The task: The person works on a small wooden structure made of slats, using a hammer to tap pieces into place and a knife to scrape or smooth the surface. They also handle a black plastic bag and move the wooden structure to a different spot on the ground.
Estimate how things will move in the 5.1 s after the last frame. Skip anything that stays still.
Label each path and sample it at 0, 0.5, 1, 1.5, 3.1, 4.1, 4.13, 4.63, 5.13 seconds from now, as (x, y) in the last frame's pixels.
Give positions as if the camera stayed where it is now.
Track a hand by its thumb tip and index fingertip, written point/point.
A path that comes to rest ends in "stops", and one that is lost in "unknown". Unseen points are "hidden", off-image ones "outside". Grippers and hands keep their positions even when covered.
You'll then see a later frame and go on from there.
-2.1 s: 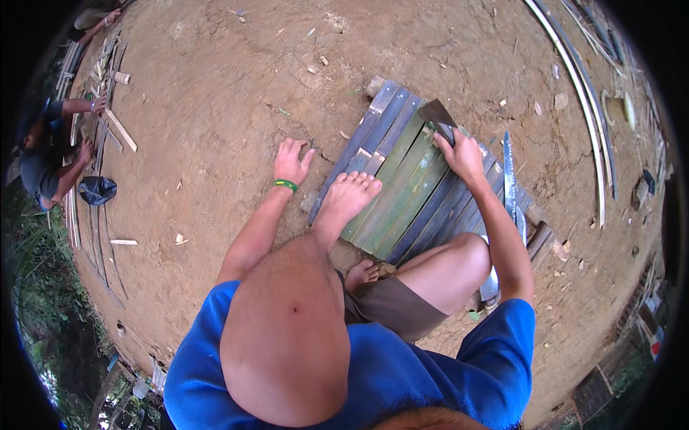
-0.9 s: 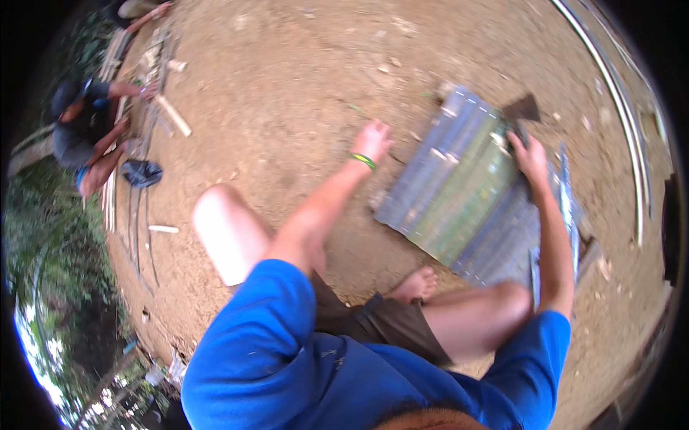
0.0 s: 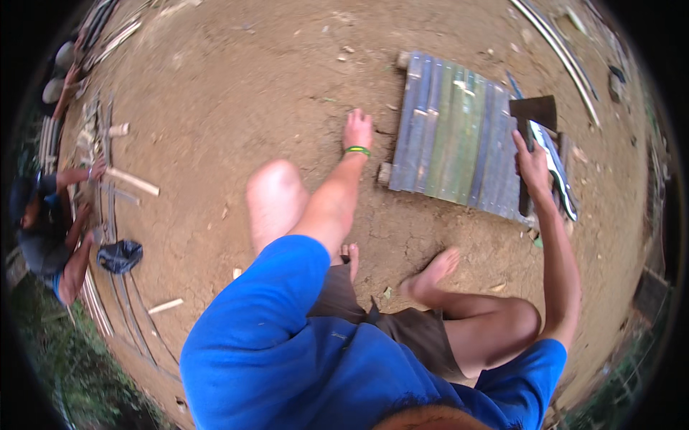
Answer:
small hatchet with wooden handle: (525, 138) (491, 169) (491, 170) (490, 168) (439, 202) stops
left hand: (369, 124)/(367, 120) (379, 93)/(376, 86) (411, 170)/(411, 162) (410, 170)/(409, 164) (413, 176)/(410, 170) (415, 180)/(415, 175) stops
right hand: (514, 132)/(517, 150) (482, 166)/(485, 180) (481, 167)/(482, 180) (481, 166)/(484, 178) (431, 202)/(433, 209) (428, 206)/(435, 206) stops

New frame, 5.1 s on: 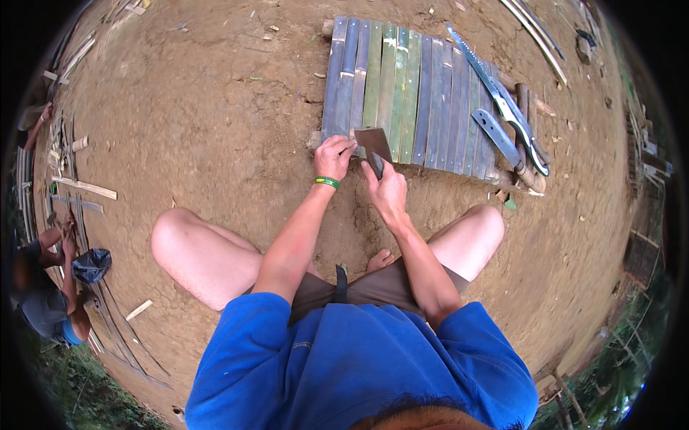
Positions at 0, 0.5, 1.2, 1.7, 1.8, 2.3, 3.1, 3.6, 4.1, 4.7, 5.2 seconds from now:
small hatchet with wooden handle: (376, 159) (390, 162) (382, 158) (373, 156) (381, 157) (367, 155) (400, 136) (405, 133) (401, 132) (401, 132) (380, 147)
left hand: (353, 145)/(351, 141) (350, 122)/(333, 108) (353, 122)/(322, 100) (358, 125)/(327, 105) (358, 125)/(327, 104) (357, 123)/(326, 103) (295, 95)/(293, 92) (300, 98)/(299, 91) (329, 131)/(329, 124) (338, 139)/(336, 133) (339, 143)/(339, 137)
right hand: (366, 163)/(378, 164) (380, 169)/(389, 165) (368, 166)/(381, 165) (371, 170)/(383, 169) (370, 168)/(382, 165) (366, 166)/(379, 166) (391, 141)/(403, 139) (396, 140)/(406, 144) (394, 138)/(403, 143) (393, 139)/(403, 144) (371, 156)/(381, 149)

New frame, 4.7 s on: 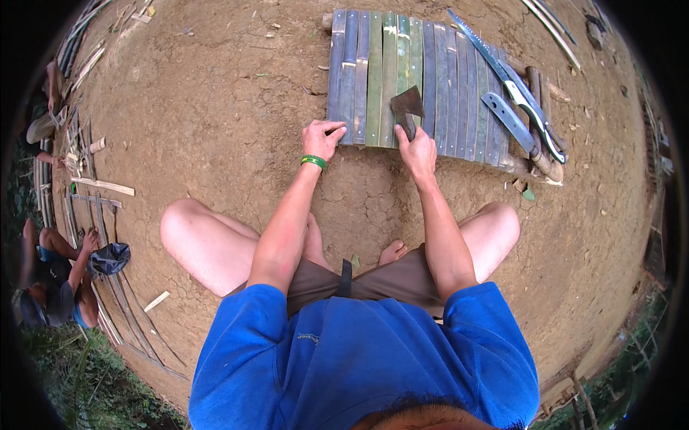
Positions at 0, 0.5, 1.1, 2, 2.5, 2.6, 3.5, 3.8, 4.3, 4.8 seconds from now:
small hatchet with wooden handle: (407, 119) (386, 136) (371, 147) (378, 147) (376, 142) (386, 150) (363, 149) (364, 142) (412, 119) (411, 115)
left hand: (344, 130)/(342, 124) (345, 133)/(345, 128) (345, 137)/(344, 131) (353, 113)/(344, 103) (349, 111)/(341, 102) (349, 115)/(341, 105) (351, 115)/(341, 105) (336, 101)/(323, 94) (309, 94)/(303, 90) (328, 129)/(326, 124)
right hand: (398, 127)/(411, 132) (376, 144)/(387, 138) (362, 155)/(378, 154) (363, 155)/(373, 150) (363, 154)/(374, 147) (362, 153)/(372, 142) (358, 156)/(375, 158) (364, 156)/(377, 156) (402, 121)/(412, 126) (402, 118)/(412, 124)

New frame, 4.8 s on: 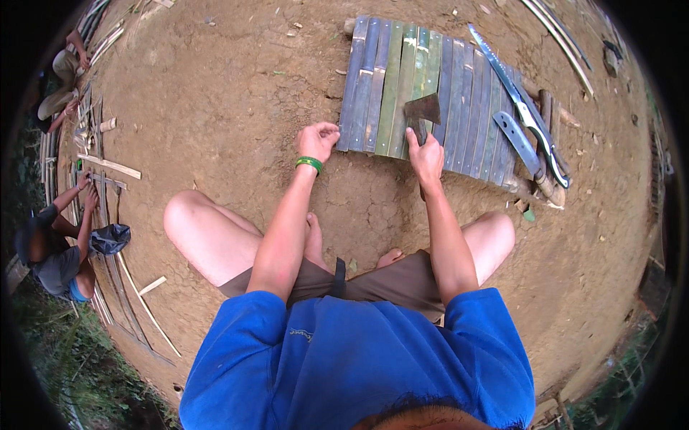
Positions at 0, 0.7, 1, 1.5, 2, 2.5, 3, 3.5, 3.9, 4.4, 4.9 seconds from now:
small hatchet with wooden handle: (420, 127) (412, 124) (412, 124) (412, 124) (412, 124) (413, 125) (378, 147) (369, 151) (363, 151) (380, 151) (365, 152)
left hand: (337, 134)/(335, 129) (338, 140)/(337, 135) (333, 134)/(332, 130) (335, 130)/(333, 125) (337, 134)/(337, 129) (340, 137)/(339, 131) (343, 138)/(342, 132) (342, 142)/(340, 137) (343, 142)/(341, 137) (346, 112)/(340, 111) (350, 119)/(345, 121)
right hand: (410, 130)/(420, 136) (404, 131)/(414, 135) (404, 130)/(414, 133) (405, 130)/(415, 134) (404, 131)/(414, 133) (406, 131)/(415, 134) (368, 154)/(378, 148) (359, 160)/(374, 158) (356, 158)/(373, 157) (370, 160)/(382, 157) (359, 159)/(373, 156)

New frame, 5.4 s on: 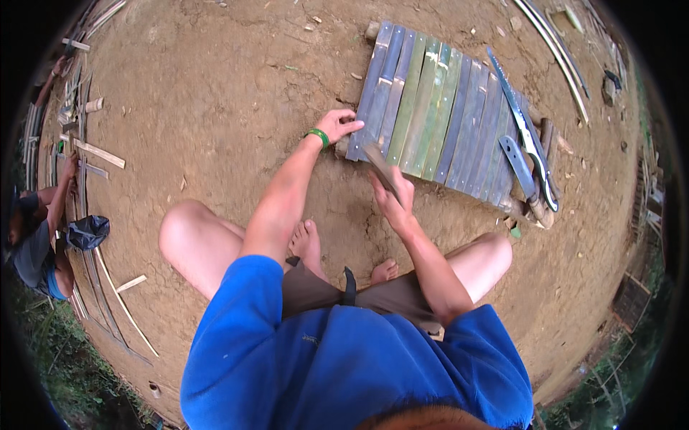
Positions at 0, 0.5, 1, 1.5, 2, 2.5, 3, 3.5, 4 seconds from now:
small hatchet with wooden handle: (385, 174) (374, 157) (371, 159) (476, 139) (475, 148) stops
pruning saw with black and white handle: (525, 135) (525, 135) (525, 135) (525, 135) (525, 135) (525, 135) (524, 136) (541, 123) (313, 20)
pointed knife with wooden handle: (536, 141) (536, 141) (536, 141) (536, 141) (536, 141) (536, 141) (543, 152) (552, 137) (342, 33)
left hand: (363, 125)/(358, 123) (357, 122)/(351, 116) (363, 125)/(354, 117) (421, 147)/(415, 111) (417, 149)/(413, 115) unknown
right hand: (371, 174)/(382, 171) (362, 164)/(375, 164) (370, 171)/(385, 174) (473, 153)/(484, 152) (508, 187)/(537, 155) (527, 179)/(549, 173) (529, 177)/(544, 170) (542, 170)/(546, 170) (330, 69)/(350, 61)

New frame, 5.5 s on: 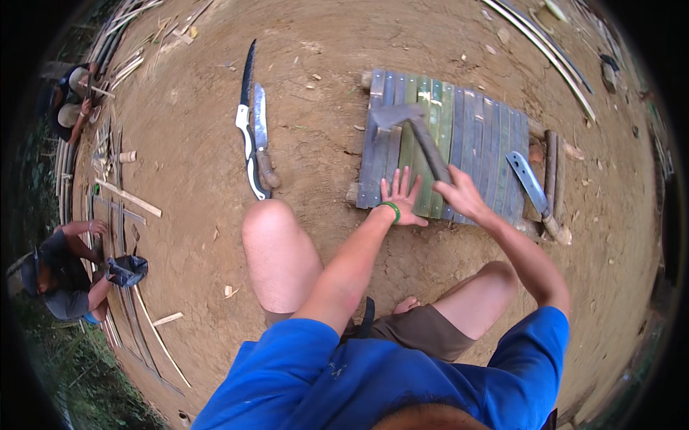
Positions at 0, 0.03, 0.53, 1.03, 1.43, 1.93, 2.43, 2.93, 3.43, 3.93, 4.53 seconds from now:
small hatchet with wooden handle: (418, 129) (404, 126) (302, 108) stops
cleaver with holes in the blade: (537, 196) (537, 196) (537, 196) (542, 204) (484, 138) (329, 81) (343, 84) stops
bamboo slat panel on wooden frame: (454, 154) (454, 154) (454, 154) (454, 154) (454, 154) (454, 154) (454, 154) (464, 155) (446, 161) (456, 163) (495, 131)
left hand: (426, 227)/(416, 177) (426, 228)/(417, 179) (420, 223)/(411, 174) (423, 227)/(418, 175) (428, 223)/(423, 173) (428, 203)/(423, 174) (425, 212)/(419, 170) (375, 146)/(356, 156) (344, 119)/(318, 138) (351, 117)/(325, 133) (421, 9)/(353, 12)
right hand: (430, 180)/(440, 177) (412, 171)/(421, 168) (404, 114)/(411, 103) (544, 226)/(556, 217) (479, 163)/(487, 155) (314, 108)/(328, 91) (461, 131)/(484, 125) (518, 188)/(518, 198) (561, 214)/(573, 219) (529, 218)/(546, 227) (538, 220)/(546, 234)

